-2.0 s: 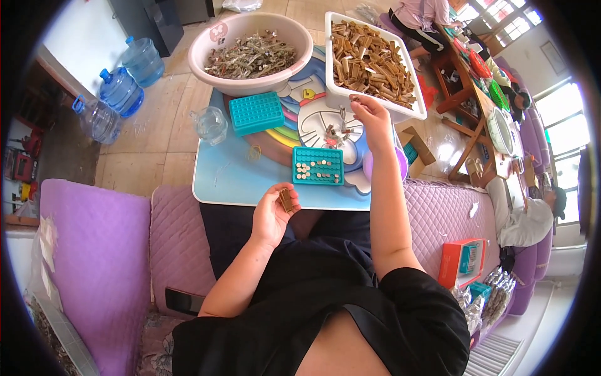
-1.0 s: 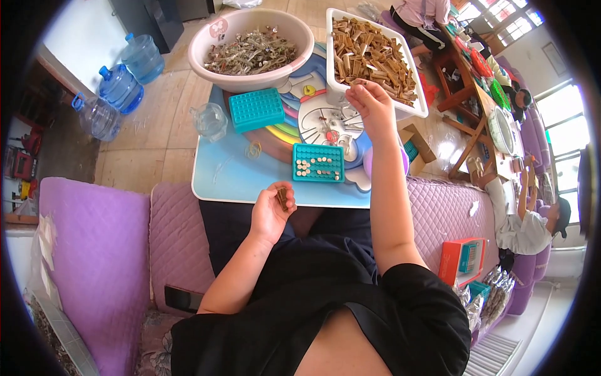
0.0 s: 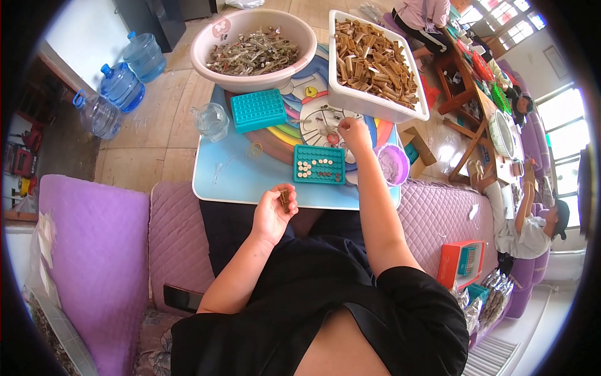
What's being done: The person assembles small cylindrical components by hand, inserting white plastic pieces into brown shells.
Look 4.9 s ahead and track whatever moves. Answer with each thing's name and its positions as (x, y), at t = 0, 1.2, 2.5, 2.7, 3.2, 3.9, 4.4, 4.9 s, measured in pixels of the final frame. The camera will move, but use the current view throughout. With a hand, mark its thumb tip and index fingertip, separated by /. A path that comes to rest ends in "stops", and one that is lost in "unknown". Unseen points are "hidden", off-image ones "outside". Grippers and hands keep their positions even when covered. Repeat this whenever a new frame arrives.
brown plastic shell: (285, 200) hidden (295, 207) (298, 205) (303, 202) (308, 198) (306, 200) (307, 205)
thin clear insert strip: (336, 130) (306, 185) (319, 199) (319, 202) (314, 200) hidden hidden hidden
left hand: (278, 192)/(291, 189) (305, 195)/(309, 195) (317, 203)/(315, 196) (315, 204)/(316, 199) (306, 195)/(311, 193) (312, 206)/(314, 186) (313, 210)/(311, 190) (312, 212)/(312, 193)
right hand: (342, 128)/(342, 124) (324, 217)/(318, 212) (325, 202)/(321, 200) (324, 204)/(321, 202) (323, 202)/(322, 193) (319, 201)/(317, 200) stops

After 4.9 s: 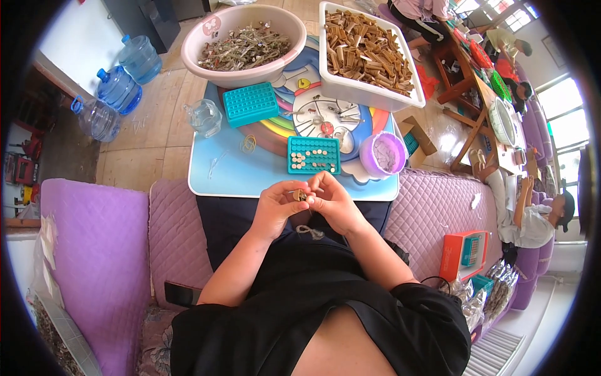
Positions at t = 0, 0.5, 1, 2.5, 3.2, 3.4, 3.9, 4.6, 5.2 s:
brown plastic shell: (300, 196) (300, 187) (295, 185) (292, 186) (296, 190) (297, 189) (293, 190) (291, 188) (289, 183)
small white round piece: hidden hidden hidden (319, 152) (297, 179) (298, 179) hidden hidden hidden
small white round piece: hidden hidden hidden hidden hidden hidden (306, 161) (305, 166) (291, 179)
left hand: (304, 203)/(305, 184) (296, 184)/(299, 171) (292, 182)/(293, 168) (285, 181)/(288, 171) (291, 185)/(295, 175) (292, 184)/(297, 175) (291, 185)/(294, 176) (289, 182)/(292, 173) (293, 187)/(290, 172)
right hand: (310, 196)/(311, 188) (294, 206)/(299, 175) (307, 197)/(312, 170) (322, 154)/(321, 148) (304, 188)/(302, 178) (307, 185)/(306, 175) (311, 172)/(309, 161) (310, 170)/(310, 163) (298, 184)/(297, 178)

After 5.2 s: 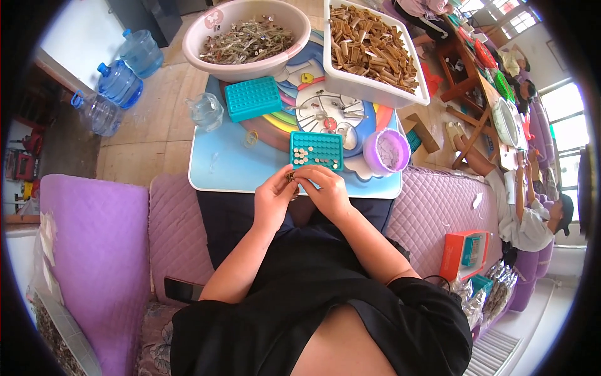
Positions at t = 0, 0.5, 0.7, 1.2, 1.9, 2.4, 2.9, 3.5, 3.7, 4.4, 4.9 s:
brown shell cover half: hidden hidden hidden hidden hidden (377, 72) (293, 169) hidden hidden hidden hidden
left hand: (295, 183)/(293, 167) (295, 184)/(292, 166) (288, 181)/(289, 165) (286, 180)/(290, 168) (282, 182)/(284, 168) (279, 177)/(280, 163) (283, 179)/(281, 163) (286, 181)/(285, 167) (287, 182)/(286, 168) (295, 184)/(293, 170) (296, 186)/(296, 170)
right hand: (301, 180)/(299, 174) (296, 176)/(298, 167) (298, 174)/(294, 164) (298, 173)/(292, 170) (376, 66)/(376, 63) (375, 81)/(380, 70) (298, 180)/(296, 162) (300, 186)/(300, 169) (300, 187)/(301, 169) (293, 196)/(296, 188) (301, 189)/(303, 166)

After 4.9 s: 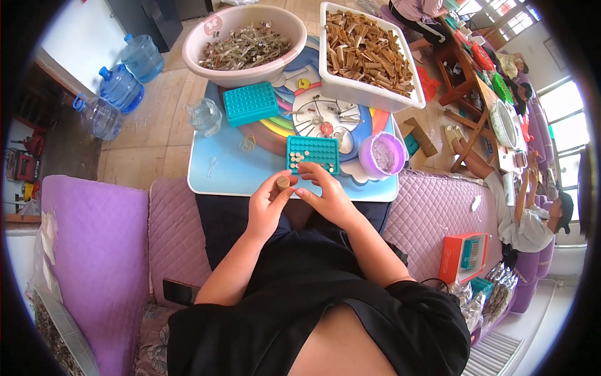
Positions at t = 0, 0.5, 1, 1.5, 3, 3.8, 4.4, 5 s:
brown plastic shell: (283, 184) (297, 192) (292, 194) (297, 195) (302, 203) (303, 206) (297, 194) (300, 191)
small white plastic pin: hidden hidden hidden hidden hidden (390, 149) (320, 177) (308, 197)
left hand: (292, 189)/(292, 174) (303, 198)/(302, 185) (301, 197)/(302, 186) (298, 200)/(298, 186) (308, 207)/(312, 206) (304, 205)/(313, 201) (297, 191)/(307, 184) (300, 196)/(302, 176)
right hand: (296, 193)/(299, 170) (294, 200)/(286, 181) (304, 185)/(296, 172) (307, 205)/(306, 184) (376, 155)/(374, 149) (392, 151)/(394, 151) (331, 182)/(326, 176) (314, 191)/(314, 187)

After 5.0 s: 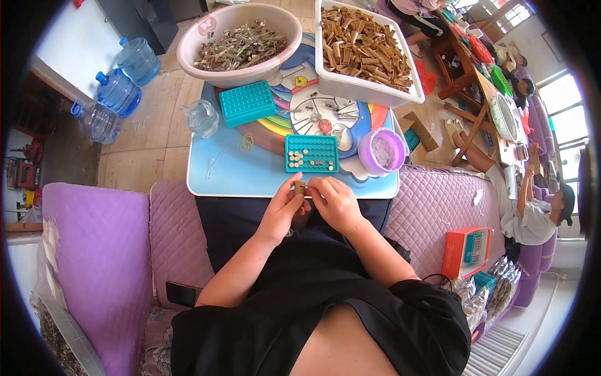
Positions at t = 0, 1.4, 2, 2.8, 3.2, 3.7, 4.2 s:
left hand: (300, 195)/(301, 175) (304, 200)/(298, 176) (303, 200)/(297, 178) (296, 186)/(302, 177) (240, 211)/(238, 205) (214, 260)/(213, 247) (217, 233)/(219, 232)
right hand: (313, 190)/(314, 186) (313, 191)/(313, 185) (307, 193)/(310, 190) (435, 153)/(431, 151) (413, 147)/(414, 143) (412, 83)/(410, 78) (393, 81)/(393, 75)

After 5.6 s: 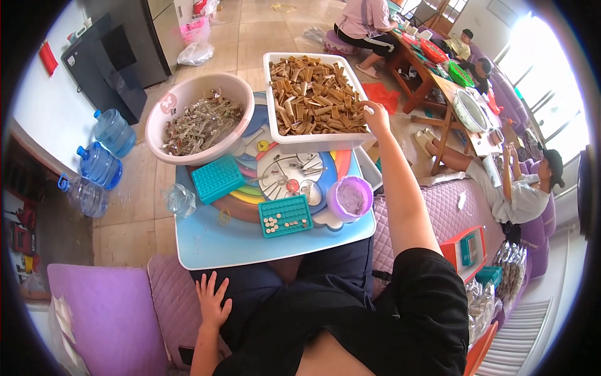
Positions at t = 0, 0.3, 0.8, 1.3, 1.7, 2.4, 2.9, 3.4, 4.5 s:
brown plastic shell: hidden hidden hidden hidden hidden hidden hidden (360, 106) (251, 288)
left hand: (233, 298)/(227, 280) (232, 298)/(227, 280) (232, 298)/(227, 281) (232, 298)/(227, 281) (232, 297)/(227, 280) (231, 298)/(226, 280) (232, 296)/(227, 279) (231, 298)/(226, 282) (237, 279)/(251, 277)
right hand: (365, 110)/(364, 103) (355, 113)/(356, 103) (363, 113)/(361, 107) (371, 119)/(366, 110) (371, 118)/(366, 112) (367, 114)/(366, 112) (368, 105)/(365, 105) (365, 109)/(365, 104) (359, 119)/(363, 117)

